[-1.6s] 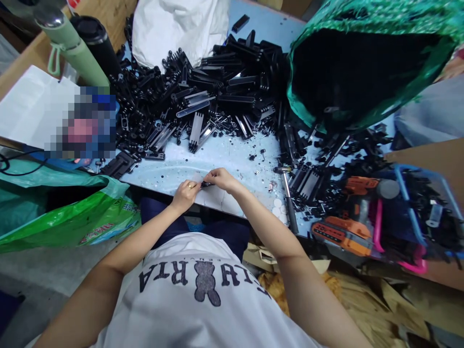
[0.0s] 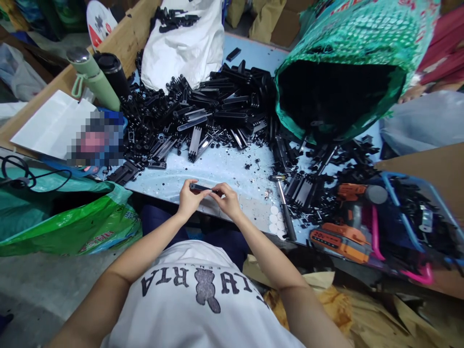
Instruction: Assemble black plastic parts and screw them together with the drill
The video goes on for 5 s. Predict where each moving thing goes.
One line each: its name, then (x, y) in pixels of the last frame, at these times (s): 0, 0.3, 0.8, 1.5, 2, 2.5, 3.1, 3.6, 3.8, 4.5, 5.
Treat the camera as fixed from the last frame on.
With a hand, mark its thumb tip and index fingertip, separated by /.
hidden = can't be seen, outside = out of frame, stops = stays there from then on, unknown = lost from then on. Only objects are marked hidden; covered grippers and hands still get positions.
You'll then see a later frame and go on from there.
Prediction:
narrow black plastic arm: (205, 189) (206, 189) (202, 189) (207, 193) (204, 186) (222, 209) outside hidden hidden hidden hidden
slotted black plastic base: hidden hidden hidden (239, 141) (238, 163) (241, 185) (241, 185) (238, 184) (233, 181) (220, 195) (221, 192)
left hand: (209, 191)/(198, 182) (207, 187)/(199, 180) (193, 182)/(197, 181) (209, 199)/(210, 185) (205, 191)/(206, 183) (221, 211)/(216, 214) (225, 200)/(222, 191) (200, 189)/(198, 183) (172, 170)/(167, 163) (219, 185)/(217, 174) (161, 170)/(161, 163)
right hand: (211, 193)/(212, 192) (212, 195)/(213, 194) (208, 196)/(210, 196) (240, 144)/(240, 146) (239, 160)/(241, 161) (236, 205)/(230, 205) outside (243, 190)/(247, 178) (235, 188)/(237, 178) (217, 198)/(214, 187) (219, 195)/(219, 185)

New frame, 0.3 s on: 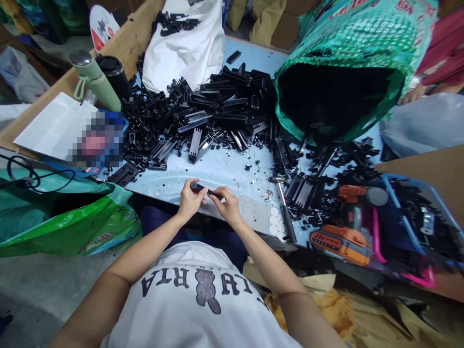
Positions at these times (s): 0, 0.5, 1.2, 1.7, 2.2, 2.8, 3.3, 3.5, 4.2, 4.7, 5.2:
narrow black plastic arm: (206, 190) (202, 190) (207, 194) (204, 187) (221, 210) outside hidden hidden hidden hidden hidden
slotted black plastic base: hidden hidden (239, 143) (239, 164) (241, 187) (241, 187) (238, 185) (233, 182) (220, 196) (221, 193) (231, 193)
narrow black plastic arm: hidden hidden hidden hidden hidden hidden hidden hidden hidden (157, 164) (215, 185)
left hand: (207, 188)/(199, 181) (193, 183)/(197, 182) (209, 200)/(210, 186) (205, 192)/(206, 184) (221, 212)/(216, 216) (225, 202)/(222, 192) (200, 191)/(198, 184) (173, 171)/(167, 164) (219, 186)/(217, 175) (162, 171)/(161, 164) (215, 188)/(219, 178)
right hand: (212, 196)/(213, 195) (208, 197)/(210, 197) (240, 146)/(240, 147) (239, 162)/(241, 162) (236, 206)/(230, 206) outside (243, 192)/(247, 179) (235, 189)/(237, 179) (217, 199)/(214, 188) (219, 196)/(219, 186) (225, 189)/(221, 172)

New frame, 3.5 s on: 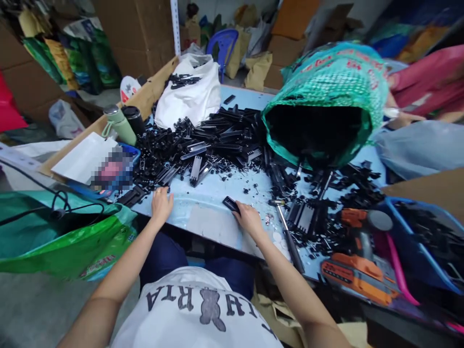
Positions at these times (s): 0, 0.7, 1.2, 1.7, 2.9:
slotted black plastic base: (233, 206) (218, 218) (220, 216) (228, 215) (222, 221)
narrow black plastic arm: hidden hidden (163, 187) (211, 206) (209, 217)
left hand: (174, 194)/(170, 188) (215, 208)/(214, 198) (165, 193)/(165, 188) (210, 209)/(215, 200) (211, 217)/(210, 221)
right hand: (234, 212)/(235, 203) (213, 220)/(212, 210) (217, 219)/(218, 209) (219, 210)/(217, 195) (224, 207)/(225, 195)

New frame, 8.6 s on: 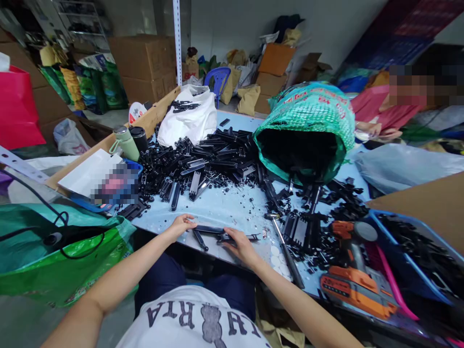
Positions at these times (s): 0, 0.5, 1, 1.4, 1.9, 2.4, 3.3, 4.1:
slotted black plastic base: (210, 231) (219, 237) (220, 239) (205, 234) (202, 233) (216, 244) (220, 200) (220, 200)
narrow black plastic arm: (200, 240) (199, 230) (198, 230) hidden hidden hidden hidden hidden
long black plastic hinged piece: (248, 237) (248, 237) (248, 237) (248, 237) (248, 237) (233, 248) (226, 197) (226, 197)
left hand: (197, 225)/(194, 221) (220, 244)/(220, 230) (223, 244)/(220, 231) (205, 244)/(197, 244) (201, 239)/(197, 240) (221, 237)/(210, 237) (201, 188)/(198, 182) (208, 228)/(207, 226)
right hand: (226, 244)/(223, 230) (226, 243)/(224, 230) (228, 245)/(224, 233) (209, 242)/(205, 228) (204, 241)/(202, 227) (236, 252)/(244, 251) unknown

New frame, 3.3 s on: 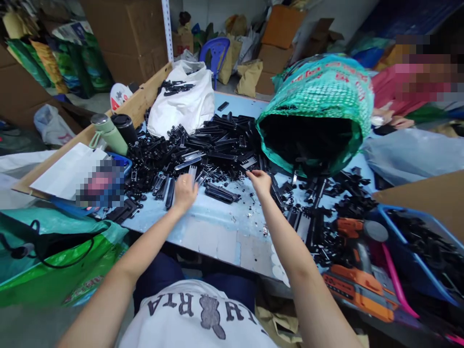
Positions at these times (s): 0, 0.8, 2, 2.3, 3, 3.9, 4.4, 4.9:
slotted black plastic base: hidden (226, 227) (226, 230) (224, 223) (214, 233) (214, 234) (220, 236) (212, 231)
narrow black plastic arm: hidden (205, 223) (215, 225) (217, 220) (205, 243) (206, 244) (209, 249) hidden
left hand: (197, 185)/(193, 179) (206, 229)/(205, 226) (215, 228)/(223, 217) (216, 226)/(220, 214) (205, 230)/(205, 225) (203, 227)/(200, 230) (213, 232)/(214, 223) (214, 233)/(222, 228)

